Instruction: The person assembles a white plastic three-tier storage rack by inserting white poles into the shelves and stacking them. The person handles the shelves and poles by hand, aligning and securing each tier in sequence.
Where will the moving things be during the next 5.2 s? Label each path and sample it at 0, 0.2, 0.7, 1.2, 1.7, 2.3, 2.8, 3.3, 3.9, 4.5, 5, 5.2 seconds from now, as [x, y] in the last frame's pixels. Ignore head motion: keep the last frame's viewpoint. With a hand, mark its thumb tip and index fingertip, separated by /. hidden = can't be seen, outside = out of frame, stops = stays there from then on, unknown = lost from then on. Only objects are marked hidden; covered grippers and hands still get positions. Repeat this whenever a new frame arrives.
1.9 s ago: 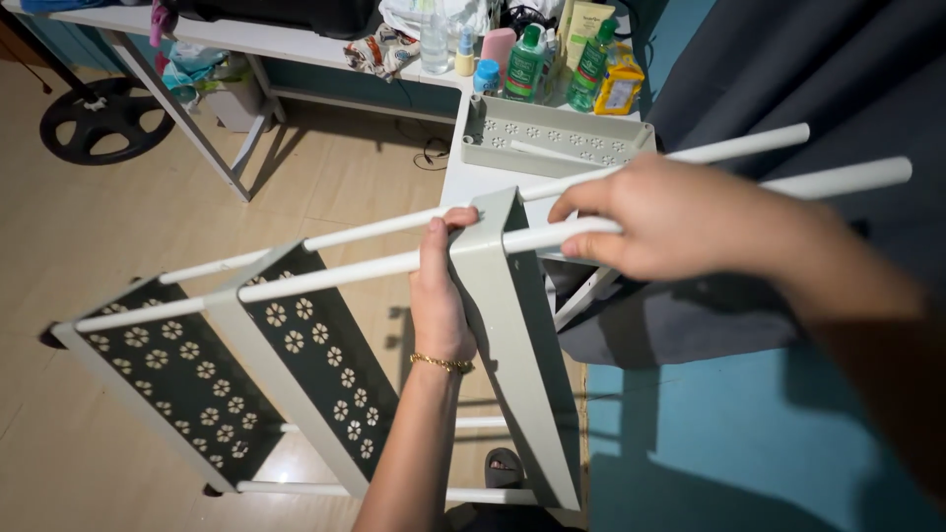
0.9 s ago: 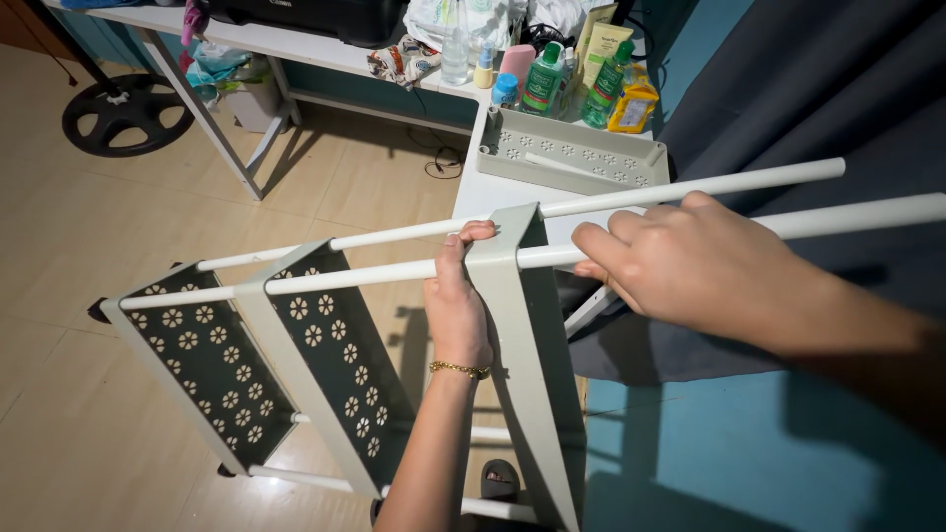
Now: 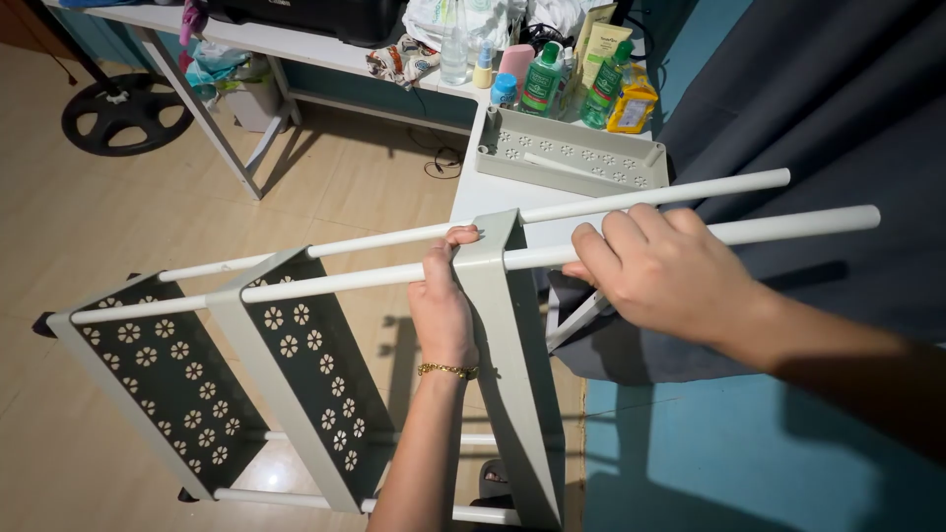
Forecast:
white three-tier plastic rack: [310, 377] [312, 386] [311, 380] [299, 386] [307, 384] [310, 364] [337, 347] [337, 305] [352, 307] [359, 336] [343, 368] [337, 368]
white plastic pole: [687, 238] [682, 238] [689, 232] [693, 248] [711, 234] [712, 240] [673, 202] [607, 180] [581, 191] [571, 174] [547, 134] [547, 134]
white plastic pole: [655, 197] [651, 203] [651, 192] [652, 204] [661, 192] [643, 150] [601, 162] [577, 163] [582, 168] [609, 194] [621, 211] [618, 208]
left hand: [438, 245]/[475, 241] [435, 245]/[473, 242] [433, 245]/[469, 239] [439, 248]/[474, 244] [434, 243]/[471, 237] [386, 226]/[430, 216] [384, 237]/[423, 224] [371, 235]/[409, 221] [381, 236]/[418, 223] [416, 255]/[449, 241] [403, 291]/[443, 275] [397, 300]/[438, 281]
right hand: [570, 272]/[595, 244] [562, 270]/[600, 252] [553, 281]/[555, 237] [538, 271]/[572, 283] [549, 268]/[564, 243] [611, 219]/[631, 264] [631, 209]/[626, 211] [571, 182]/[556, 169] [574, 184]/[569, 174] [605, 144]/[579, 140] [474, 210]/[505, 219] [459, 226]/[503, 242]

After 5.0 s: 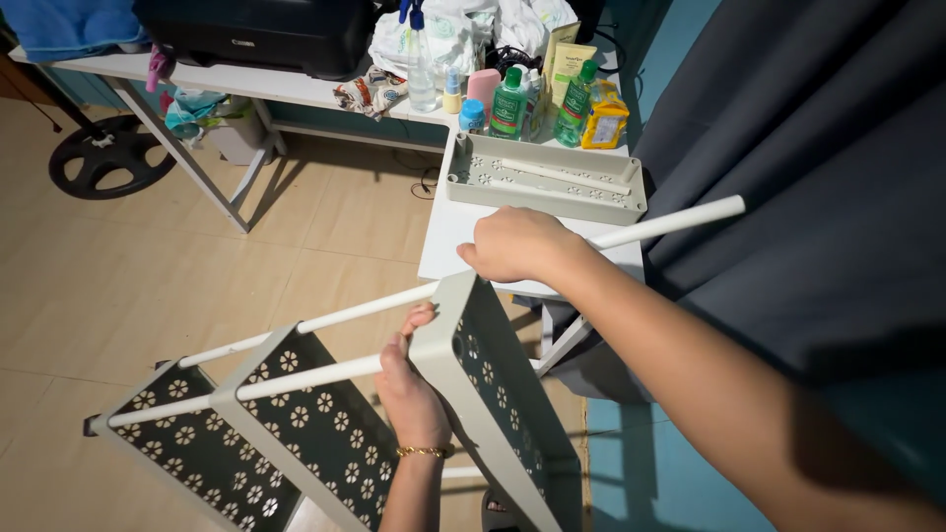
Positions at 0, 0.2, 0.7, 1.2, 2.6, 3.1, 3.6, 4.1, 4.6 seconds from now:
white three-tier plastic rack: [333, 429] [326, 430] [351, 428] [355, 434] [267, 457] [255, 468] [249, 441] [266, 456] [229, 456]
white plastic pole: [609, 239] [605, 237] [607, 201] [617, 201] [664, 281] [675, 279] [665, 291] [657, 230] [666, 272]
left hand: [391, 340]/[432, 320] [385, 351]/[427, 326] [377, 368]/[413, 323] [409, 401]/[432, 434] [458, 309]/[436, 365] [447, 316]/[435, 361] [428, 322]/[429, 331] [427, 306]/[423, 304] [421, 306]/[413, 360]
right hand: [459, 250]/[492, 255] [445, 267]/[492, 278] [444, 263]/[482, 269] [446, 272]/[481, 278] [512, 342]/[536, 316] [503, 343]/[539, 334] [508, 341]/[558, 331] [494, 309]/[539, 283] [494, 320]/[554, 328]

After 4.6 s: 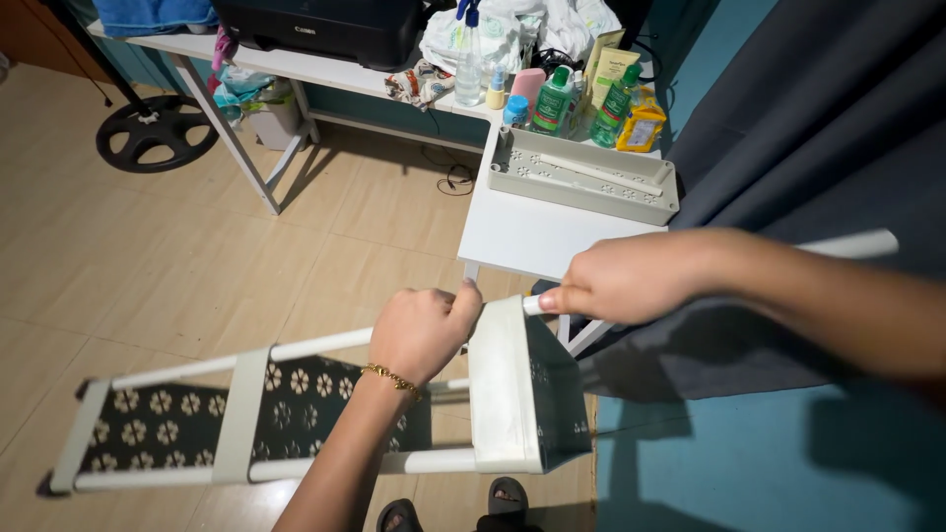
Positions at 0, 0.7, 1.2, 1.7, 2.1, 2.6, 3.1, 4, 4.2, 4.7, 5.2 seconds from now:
white three-tier plastic rack: [299, 406] [311, 392] [295, 394] [325, 398] [320, 404] [320, 399] [334, 391] [362, 367] [360, 352] [396, 322] [401, 312]
white plastic pole: [707, 273] [741, 191] [734, 233] [731, 206] [727, 206] [743, 240] [757, 252] [751, 223] [671, 212] [613, 204] [592, 203]
left hand: [471, 289]/[457, 338] [452, 253]/[447, 296] [465, 269]/[457, 297] [460, 261]/[453, 301] [461, 256]/[453, 307] [476, 263]/[467, 309] [492, 265]/[482, 310] [479, 253]/[466, 299] [481, 243]/[464, 286] [470, 247]/[454, 285] [471, 274]/[460, 288]
right hand: [542, 305]/[594, 318] [548, 265]/[596, 241] [541, 267]/[573, 281] [565, 270]/[566, 236] [563, 276]/[597, 248] [572, 279]/[602, 279] [611, 321]/[628, 276] [693, 188]/[682, 181] [637, 178]/[633, 159] [595, 204]/[581, 190] [582, 208]/[567, 195]

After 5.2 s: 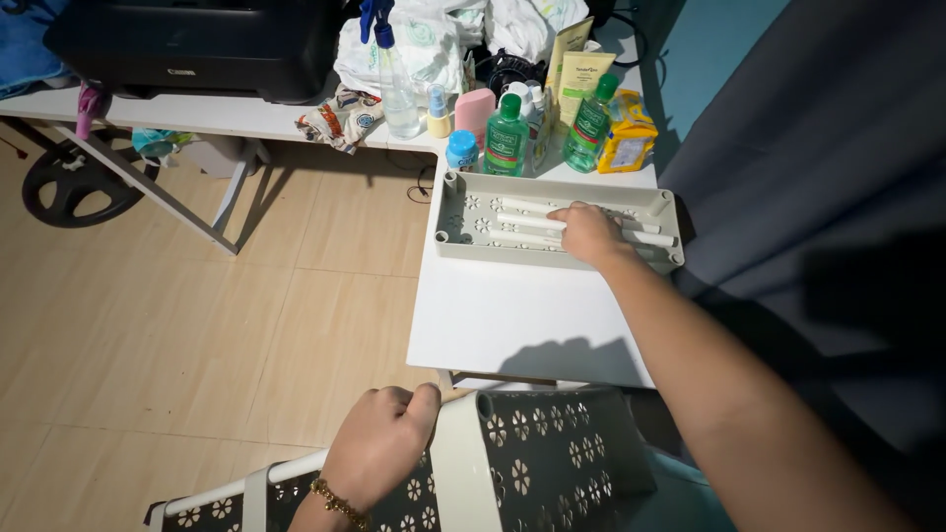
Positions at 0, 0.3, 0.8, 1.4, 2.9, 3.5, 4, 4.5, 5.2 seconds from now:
white three-tier plastic rack: [325, 502] [303, 513] outside outside outside outside outside outside outside
white plastic pole: [584, 229] [576, 235] [530, 270] stops
left hand: [425, 405]/[414, 426] [418, 407]/[409, 431] [429, 423]/[426, 450] [372, 487]/outside outside outside outside outside outside
right hand: [571, 234]/[551, 218] [565, 237]/[554, 214] [482, 381]/[475, 408] [472, 496]/[468, 529] outside outside outside [587, 482]/[548, 471] outside

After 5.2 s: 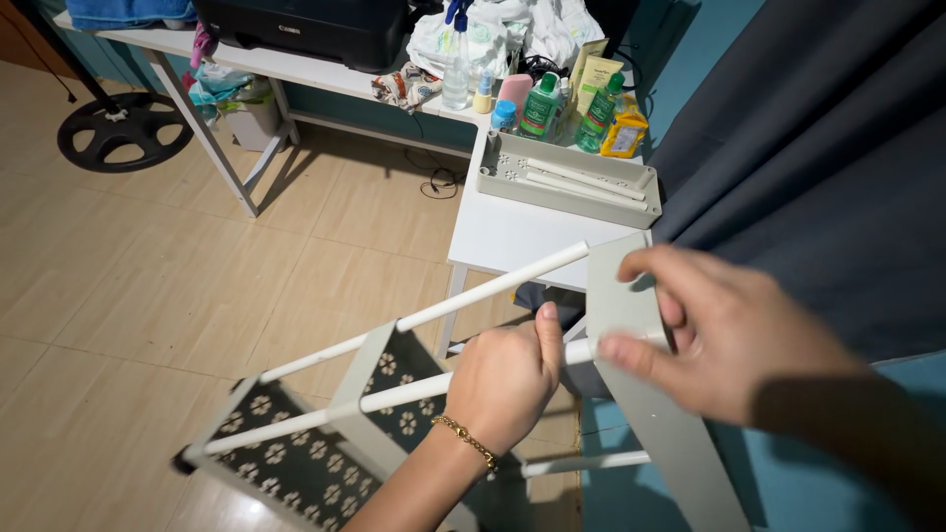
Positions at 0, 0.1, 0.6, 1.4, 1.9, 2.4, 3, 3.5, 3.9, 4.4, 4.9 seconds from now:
white three-tier plastic rack: [421, 421] [416, 424] [432, 376] [411, 421] [417, 359] [412, 401] [442, 402] [445, 390] [449, 389] [439, 373] [474, 382]
left hand: [556, 310]/[545, 362] [563, 318]/[549, 356] [568, 325]/[558, 310] [568, 318]/[543, 340] [559, 295]/[529, 294] [538, 297]/[510, 322] [501, 307]/[487, 315] [530, 311]/[518, 307] [423, 286]/[425, 280] [233, 299]/[228, 328] [249, 317]/[256, 315]
right hand: [617, 329]/[638, 281] [595, 376]/[602, 290] [576, 336]/[553, 295] [586, 319]/[568, 279] [572, 305]/[571, 209] [552, 283]/[560, 290] [613, 265]/[614, 261] [589, 286]/[593, 292] [705, 277]/[702, 273] [666, 256]/[637, 251] [629, 260]/[606, 262]

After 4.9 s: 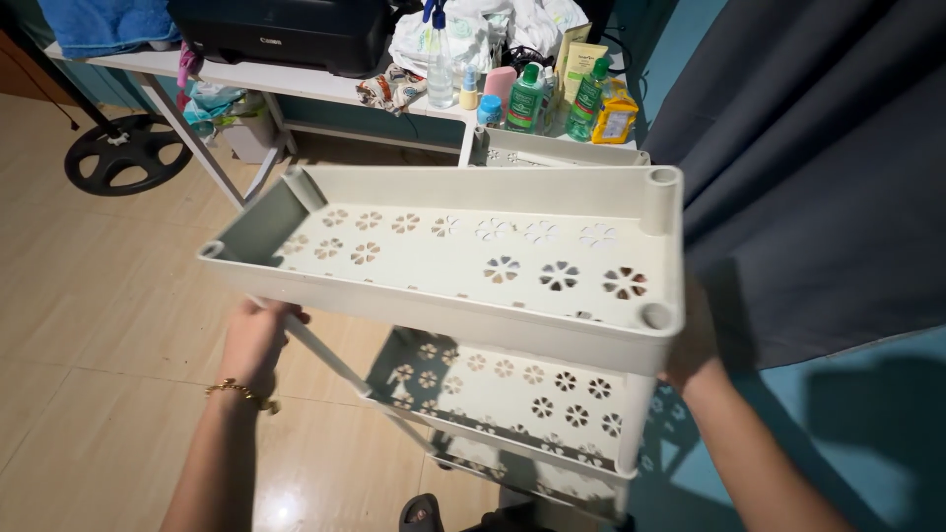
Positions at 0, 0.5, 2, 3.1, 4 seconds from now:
white three-tier plastic rack: [495, 384] [555, 397] [494, 425] [507, 445] [460, 406]
left hand: [285, 302]/[292, 301] [453, 196]/[430, 200] [420, 189]/[413, 215] [407, 198]/[400, 213] [438, 163]/[408, 189]
right hand: [663, 273]/[637, 274] [559, 285]/[552, 285] [445, 255]/[441, 294] [439, 270]/[462, 280] [412, 380]/[406, 364]

